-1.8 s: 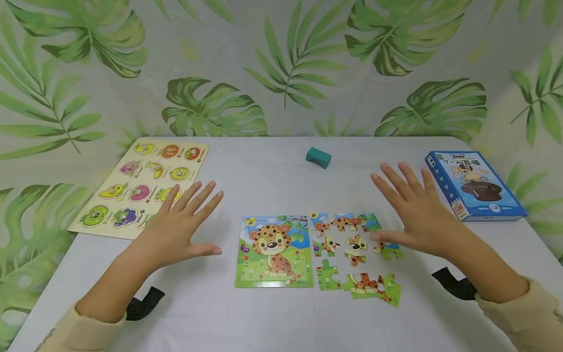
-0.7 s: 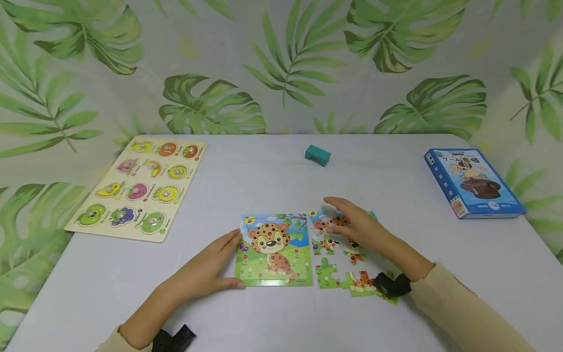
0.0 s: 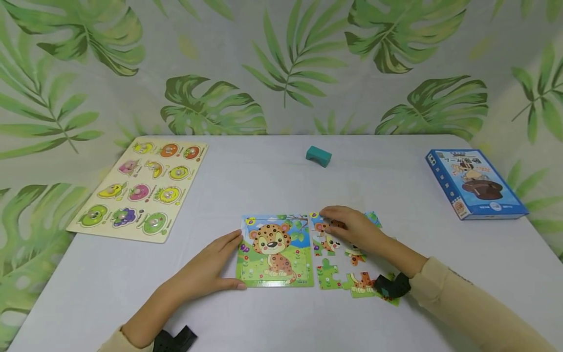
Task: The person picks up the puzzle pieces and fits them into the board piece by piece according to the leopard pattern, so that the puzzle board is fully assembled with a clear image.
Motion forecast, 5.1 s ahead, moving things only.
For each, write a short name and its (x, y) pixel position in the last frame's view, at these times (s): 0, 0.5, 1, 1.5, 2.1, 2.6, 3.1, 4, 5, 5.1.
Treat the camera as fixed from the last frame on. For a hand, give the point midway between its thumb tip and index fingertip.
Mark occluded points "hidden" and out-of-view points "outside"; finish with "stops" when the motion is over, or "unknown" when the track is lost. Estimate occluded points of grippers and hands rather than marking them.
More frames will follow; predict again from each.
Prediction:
puzzle piece with yellow logo and leopard ear: (319, 221) (310, 216) (266, 238) (260, 233) (253, 225) stops
right hand: (326, 220) (318, 218) (275, 239) (267, 236) (262, 229) (262, 231) (282, 225) (359, 206) (354, 217) (354, 218)

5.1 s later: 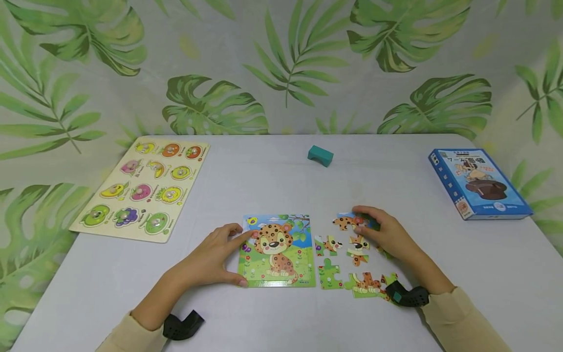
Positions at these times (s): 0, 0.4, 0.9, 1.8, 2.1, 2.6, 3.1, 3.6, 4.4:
puzzle piece with spotted forehead and sky: (347, 221) (348, 221) (345, 216) (276, 226) (272, 226) (270, 227) (270, 227) (272, 224) (275, 223)
right hand: (356, 218) (356, 221) (355, 219) (287, 225) (286, 228) (283, 229) (282, 229) (281, 230) (350, 210)

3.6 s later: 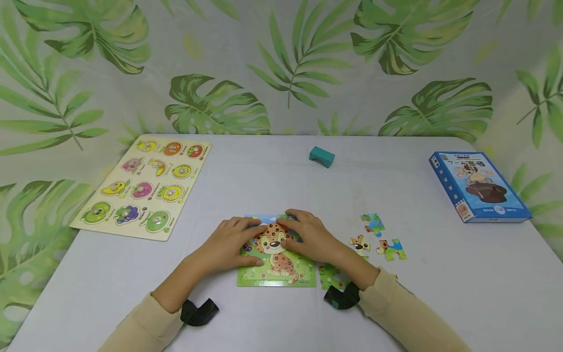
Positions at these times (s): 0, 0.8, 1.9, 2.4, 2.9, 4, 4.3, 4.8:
puzzle piece with blue sky and leafy branch: (373, 223) (373, 223) (372, 223) (378, 220) (354, 212) (299, 225) stops
right hand: (282, 230) (352, 211) (375, 223) (379, 221) (357, 217) (298, 230) stops

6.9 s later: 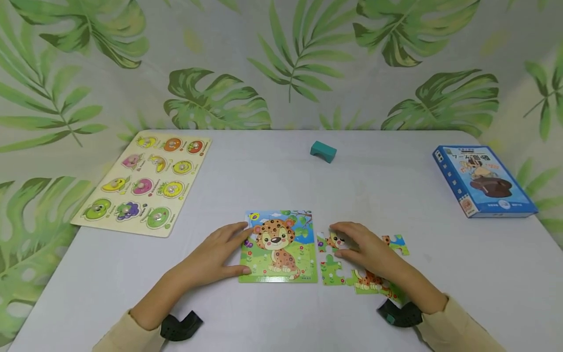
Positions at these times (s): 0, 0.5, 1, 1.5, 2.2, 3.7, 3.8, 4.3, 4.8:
puzzle piece with butterfly and leopard eye: (331, 242) (331, 241) (323, 240) (274, 247) (259, 243) stops
right hand: (335, 239) (335, 243) (327, 243) (281, 249) (264, 242) (354, 233) (358, 234) (365, 237) (366, 241)

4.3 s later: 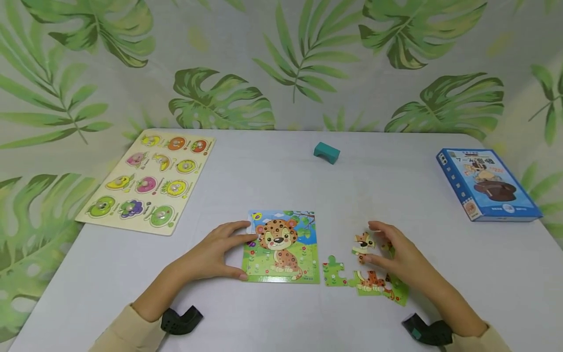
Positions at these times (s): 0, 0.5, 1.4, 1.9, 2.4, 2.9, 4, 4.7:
puzzle piece with leopard nose and chin: (364, 244) (364, 246) (356, 246) (306, 246) (281, 245) stops
right hand: (368, 239) (369, 243) (361, 244) (313, 243) (288, 241) (285, 241) (334, 230) (400, 233)

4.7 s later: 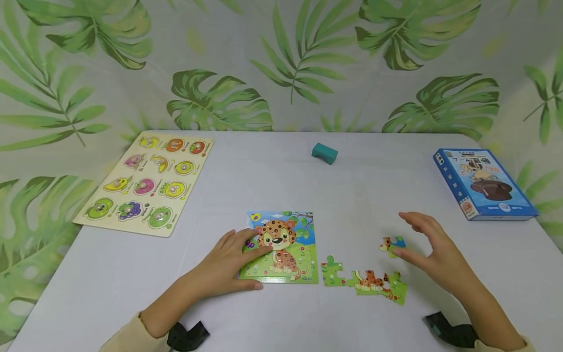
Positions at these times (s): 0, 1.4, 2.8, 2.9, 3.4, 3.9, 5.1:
blue-green puzzle piece with spotted tab: (394, 245) (396, 248) (305, 246) stops
left hand: (272, 265) (272, 265) (274, 264) (275, 264) (287, 260) (289, 259) (252, 259)
right hand: (398, 233) (391, 247) (303, 245) (300, 244) (295, 245) (302, 253) (341, 265)

